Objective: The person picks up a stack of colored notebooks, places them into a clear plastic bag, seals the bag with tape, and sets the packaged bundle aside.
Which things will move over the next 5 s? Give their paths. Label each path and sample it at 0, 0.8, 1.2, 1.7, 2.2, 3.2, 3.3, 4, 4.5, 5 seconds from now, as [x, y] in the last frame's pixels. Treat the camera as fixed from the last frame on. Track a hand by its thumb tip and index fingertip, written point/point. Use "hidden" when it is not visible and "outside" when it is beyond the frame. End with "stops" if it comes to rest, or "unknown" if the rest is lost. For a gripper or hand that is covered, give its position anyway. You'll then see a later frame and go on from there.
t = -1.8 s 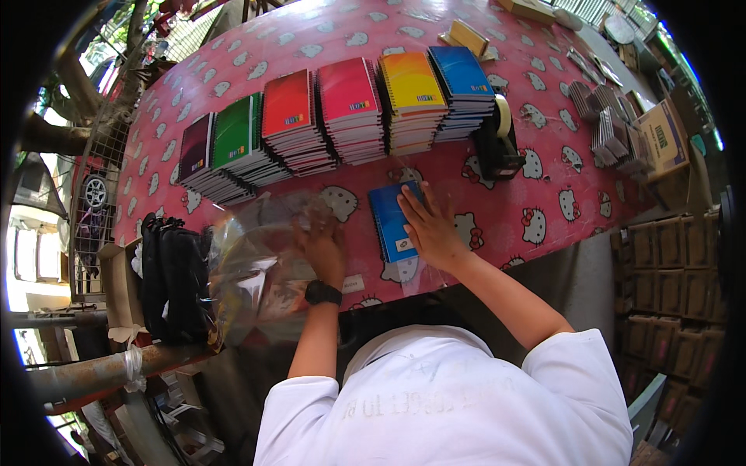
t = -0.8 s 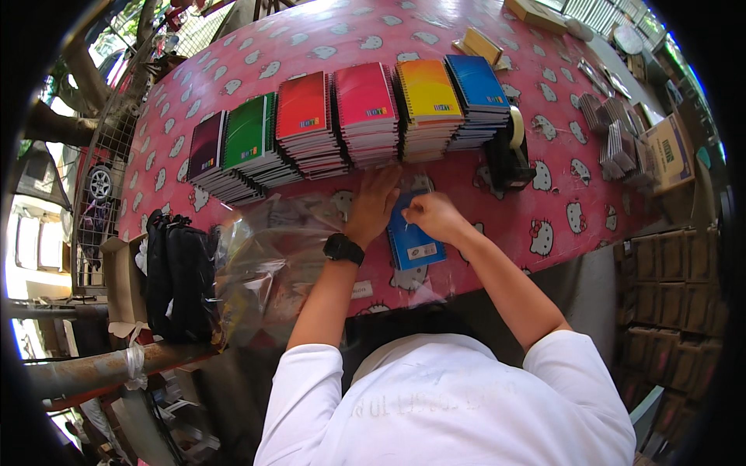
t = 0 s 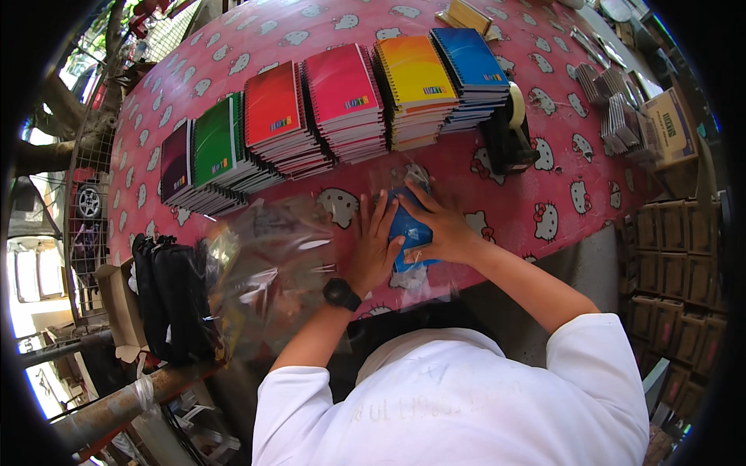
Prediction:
left hand: [403, 238]/[389, 199] [415, 237]/[408, 194] [412, 237]/[402, 194] [412, 230]/[381, 195] [389, 266]/[359, 229] [390, 274]/[418, 233] [388, 275]/[416, 233] [400, 286]/[422, 233] [360, 208]/[360, 192] [393, 238]/[385, 211]
right hand: [413, 259]/[403, 201] [522, 131]/[533, 118] [458, 191]/[461, 180] [443, 231]/[440, 194] [464, 243]/[453, 214] [516, 133]/[518, 135] [517, 135]/[519, 135] [431, 221]/[448, 188] [444, 210]/[434, 194] [413, 232]/[410, 185]

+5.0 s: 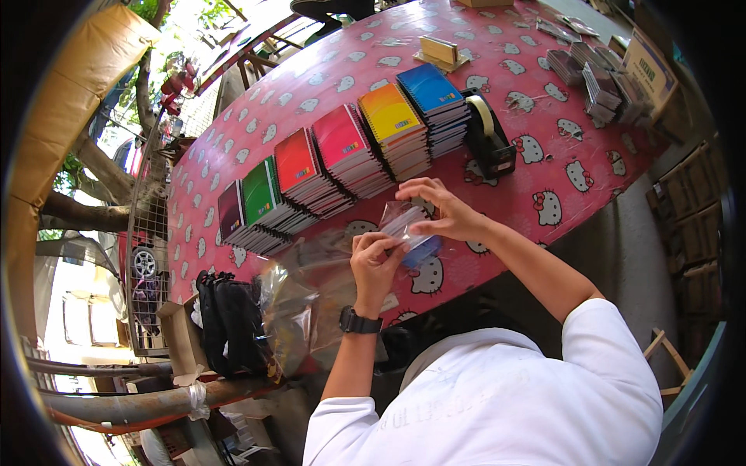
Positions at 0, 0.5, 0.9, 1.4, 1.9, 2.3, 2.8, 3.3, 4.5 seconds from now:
bundle of spiral notebooks in clear wrap: [409, 232] [411, 237] [417, 239] [424, 235] [420, 236] [425, 236] [435, 224] [434, 231] [423, 244]
left hand: [403, 247]/[390, 226] [411, 251]/[402, 225] [415, 257]/[417, 240] [420, 254]/[422, 239] [421, 257]/[418, 248] [431, 263]/[419, 230] [437, 275]/[390, 230] [396, 211]/[380, 190] [422, 284]/[430, 243]
right hand: [412, 236]/[403, 200] [415, 235]/[411, 227] [500, 144]/[502, 146] [499, 180]/[498, 182] [427, 243]/[431, 256] [433, 248]/[441, 256] [455, 247]/[442, 205] [448, 185]/[447, 177] [476, 267]/[436, 264]

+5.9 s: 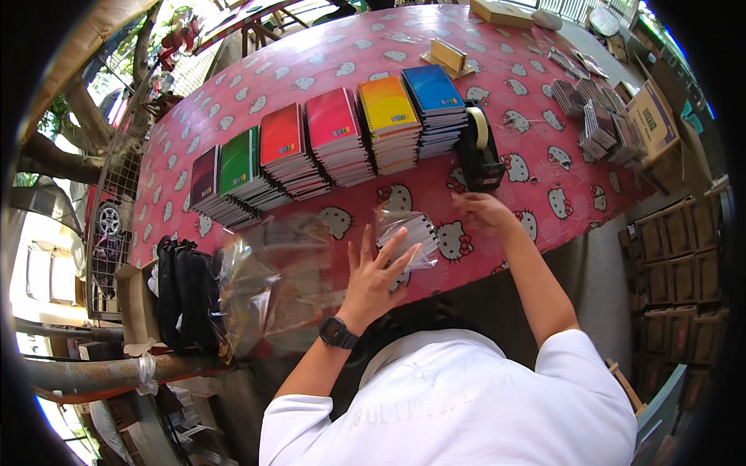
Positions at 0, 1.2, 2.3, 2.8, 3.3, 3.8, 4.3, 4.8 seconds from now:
bundle of spiral notebooks in clear wrap: [407, 242] [398, 245] [404, 248] [402, 247] [403, 252] [484, 210] [571, 66] [568, 86]
left hand: [399, 285]/[419, 246] [398, 268]/[398, 234] [416, 283]/[416, 246] [413, 283]/[416, 246] [400, 279]/[378, 228] [487, 206]/[465, 198] [490, 244]/[476, 222] [466, 253]/[451, 234]
right hand: [460, 196]/[457, 202] [417, 266]/[402, 220] [493, 157]/[498, 157] [441, 200]/[441, 203] [406, 239]/[423, 237] [478, 256]/[524, 204] [559, 88]/[576, 67] [556, 78]/[570, 73]

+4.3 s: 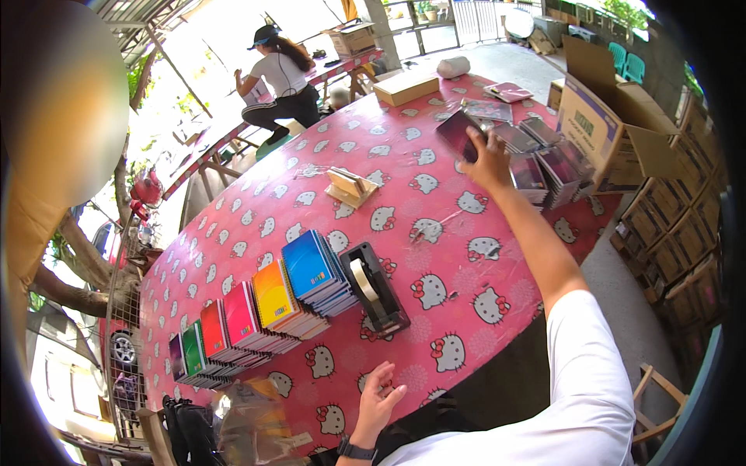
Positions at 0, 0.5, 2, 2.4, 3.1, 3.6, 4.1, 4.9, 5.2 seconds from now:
bundle of spiral notebooks in clear wrap: [462, 136] [479, 151] [476, 158] [464, 179] stops
clear plastic wrapping sheet: hidden hidden hidden hidden [303, 396] [368, 277] [362, 360] [362, 368] [370, 367]
left hand: [405, 387]/[392, 366] [391, 393]/[378, 377] [386, 398]/[373, 385] [269, 415]/[263, 410] [237, 456]/[229, 453] [282, 434]/[265, 421] [301, 397]/[303, 395] [326, 404]/[311, 391] [252, 426]/[227, 426]
right hand: [461, 168]/[470, 131] [465, 146]/[479, 130] [470, 169]/[470, 154] [391, 228]/[388, 218] [281, 437]/[283, 436] [282, 356]/[286, 358] [335, 408]/[329, 393] [253, 394]/[241, 385] [192, 387]/[189, 382]

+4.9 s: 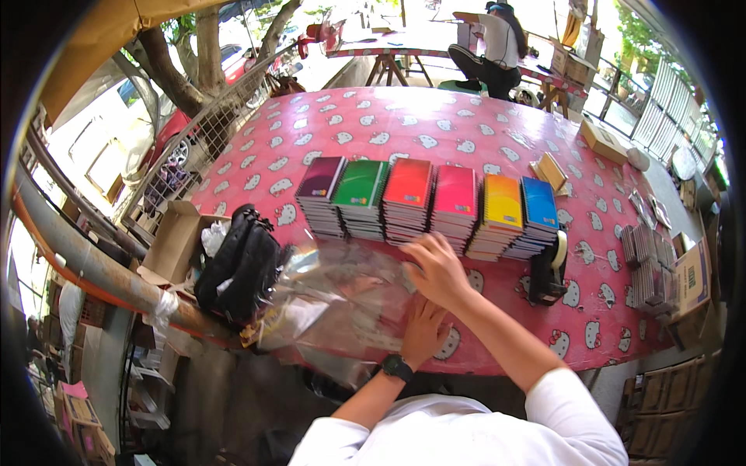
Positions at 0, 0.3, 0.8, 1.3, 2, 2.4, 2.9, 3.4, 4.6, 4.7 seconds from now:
purple spiral notebook: [319, 177] [320, 179] [353, 282] hidden hidden hidden hidden hidden hidden hidden
green spiral notebook: [360, 183] [360, 183] [364, 175] [439, 311] [440, 326] [451, 316] stops
red spiral notebook: [408, 183] [408, 183] [408, 183] [408, 183] [448, 281] [434, 320] [433, 319] [435, 319] hidden hidden
pink spiral notebook: [456, 191] [456, 191] [456, 191] [456, 191] [456, 191] [462, 193] [455, 198] [461, 196] [434, 318] [435, 318]
left hand: [449, 323]/[449, 302] [360, 296]/[329, 277] [345, 279]/[343, 270] [435, 310]/[429, 298] [411, 286]/[432, 290] [436, 316]/[436, 305] [428, 300]/[429, 302] [431, 302]/[431, 301] [436, 312]/[432, 301] [437, 312]/[433, 301]
right hand: [411, 267]/[409, 249] [315, 210]/[315, 203] [354, 203]/[346, 183] [431, 232]/[438, 219] [472, 250]/[466, 250] [463, 217]/[465, 199] [469, 208]/[470, 199] [468, 223]/[462, 205] [513, 213]/[510, 208] [515, 211]/[512, 205]

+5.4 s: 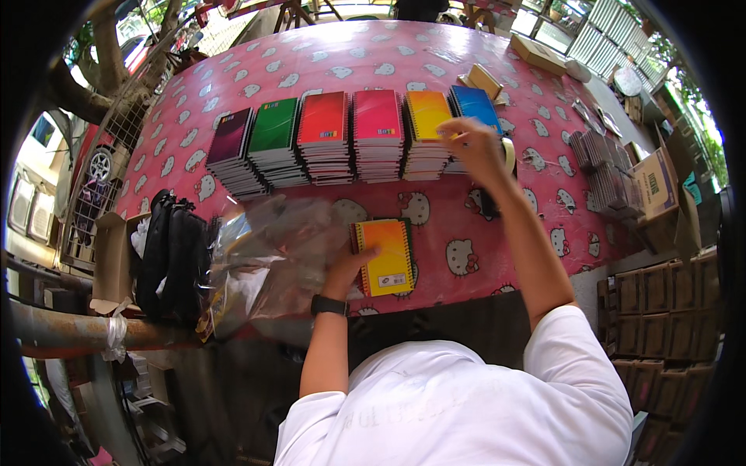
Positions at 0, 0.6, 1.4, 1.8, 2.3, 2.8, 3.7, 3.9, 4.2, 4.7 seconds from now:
clear plastic wrapping sheet: [396, 250] [396, 250] [396, 250] [396, 250] [414, 254] [417, 249] [408, 251] [408, 251] [408, 251] [396, 254]
blue spiral notebook: [476, 108] [485, 117] [419, 247] [412, 255] [414, 243] stops
left hand: [377, 248]/[374, 237] [371, 243]/[371, 236] [413, 271]/[398, 218] [407, 280]/[392, 234] [414, 236]/[403, 229] [414, 232]/[396, 222] [411, 238]/[393, 221] [387, 238]/[386, 229] [390, 237]/[385, 227] [362, 254]/[359, 241]
right hand: [437, 143]/[434, 131] [500, 119]/[493, 113] [422, 268]/[436, 209] [418, 275]/[420, 225] [474, 251]/[485, 243] [457, 260]/[456, 247] [441, 233]/[436, 226] [430, 236]/[432, 216] [413, 248]/[420, 216] [404, 249]/[412, 222]

